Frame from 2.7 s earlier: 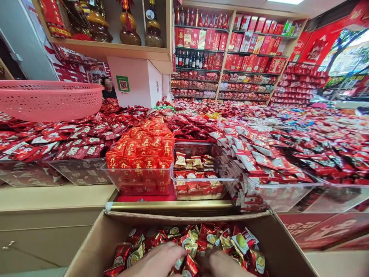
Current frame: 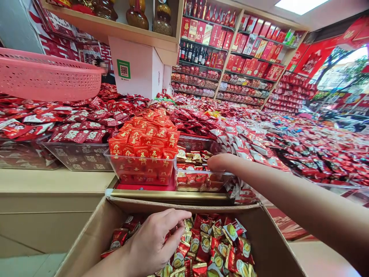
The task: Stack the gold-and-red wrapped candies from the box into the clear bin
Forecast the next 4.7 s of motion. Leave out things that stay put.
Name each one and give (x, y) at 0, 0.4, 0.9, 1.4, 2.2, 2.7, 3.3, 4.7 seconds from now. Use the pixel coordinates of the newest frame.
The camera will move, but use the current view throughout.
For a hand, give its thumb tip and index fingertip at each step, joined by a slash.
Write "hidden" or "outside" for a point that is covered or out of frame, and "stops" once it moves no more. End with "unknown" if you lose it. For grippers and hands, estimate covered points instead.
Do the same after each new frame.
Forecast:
left hand: (181, 228)/(193, 217) (181, 229)/(193, 218) (180, 233)/(193, 221) (180, 233)/(193, 220) (181, 236)/(194, 228) (180, 238)/(193, 230) (179, 241)/(193, 232) (178, 245)/(190, 238)
right hand: (216, 175)/(216, 176) (206, 171)/(201, 172) unknown

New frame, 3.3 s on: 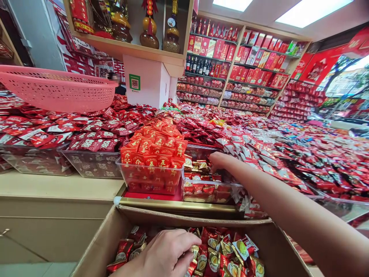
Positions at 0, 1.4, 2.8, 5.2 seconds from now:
left hand: (188, 255)/(202, 246) (187, 260)/(199, 253) (202, 267)/(198, 260) unknown
right hand: (213, 173)/(213, 167) (199, 171)/(197, 167) (191, 163)/(194, 161) (188, 179)/(188, 177)

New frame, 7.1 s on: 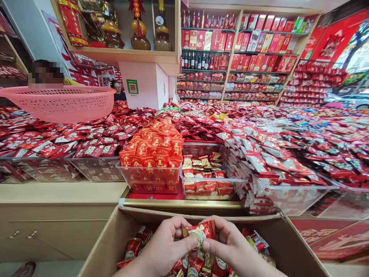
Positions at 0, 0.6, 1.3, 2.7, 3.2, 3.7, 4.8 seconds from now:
gold-and-red wrapped candy: (199, 232) (203, 160) (200, 163) (202, 161) hidden hidden hidden
left hand: (203, 239)/(195, 238) (196, 239)/(196, 236) (196, 264)/(204, 262) (195, 276)/(205, 269) outside (189, 272)/(198, 246) (196, 230)/(192, 215)
right hand: (203, 246)/(201, 236) (212, 160)/(207, 161) (212, 174)/(209, 168) (209, 162)/(207, 164) unknown

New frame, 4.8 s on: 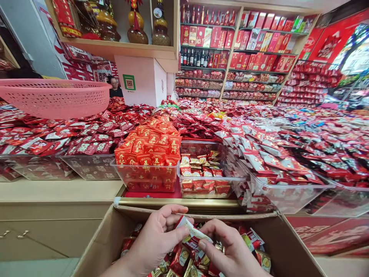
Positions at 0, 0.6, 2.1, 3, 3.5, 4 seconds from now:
red, white and gold wrapped candy: (193, 232) (195, 237) hidden (214, 169) (211, 156) hidden
left hand: (192, 230)/(189, 214) (198, 244)/(193, 235) (168, 203)/(179, 197) (185, 225)/(189, 222) (185, 226)/(189, 225) (188, 229)/(190, 229)
right hand: (200, 243)/(201, 245) (208, 247)/(205, 244) (200, 193)/(191, 191) (223, 173)/(218, 172) (221, 160)/(217, 162) (212, 148)/(210, 149)

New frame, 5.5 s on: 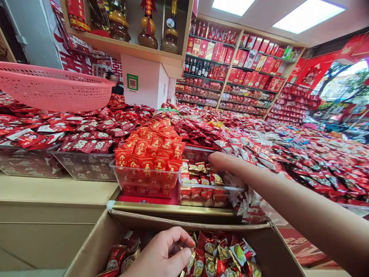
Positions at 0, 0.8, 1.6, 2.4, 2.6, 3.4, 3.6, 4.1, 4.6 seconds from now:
gold-and-red wrapped candy: hidden hidden hidden hidden hidden hidden hidden (198, 258) (199, 250)
left hand: (190, 253)/(192, 250) (194, 265)/(196, 264) (195, 271)/(198, 268) outside/(201, 276) outside outside outside/(181, 271) (198, 242)/(195, 233) (199, 243)/(196, 234)

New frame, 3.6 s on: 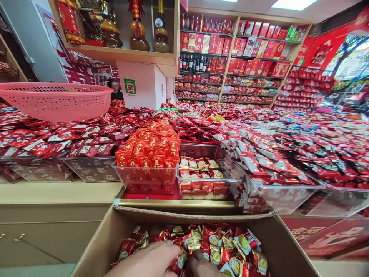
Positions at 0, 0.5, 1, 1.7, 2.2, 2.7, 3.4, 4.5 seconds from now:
gold-and-red wrapped candy: hidden (195, 246) (195, 239) (195, 229) (191, 227) (203, 161) (202, 169) hidden
left hand: outside/(183, 259) (194, 231)/(193, 224) (195, 232)/(193, 225) (197, 231)/(195, 217) (195, 230)/(190, 218) (186, 215)/(185, 209) (188, 230)/(189, 220) outside/(190, 275)
right hand: outside/(184, 271) (194, 263)/(193, 219) (196, 254)/(200, 226) (205, 218)/(206, 222) (196, 242)/(198, 220) (211, 167)/(209, 167) (210, 176)/(208, 178) unknown

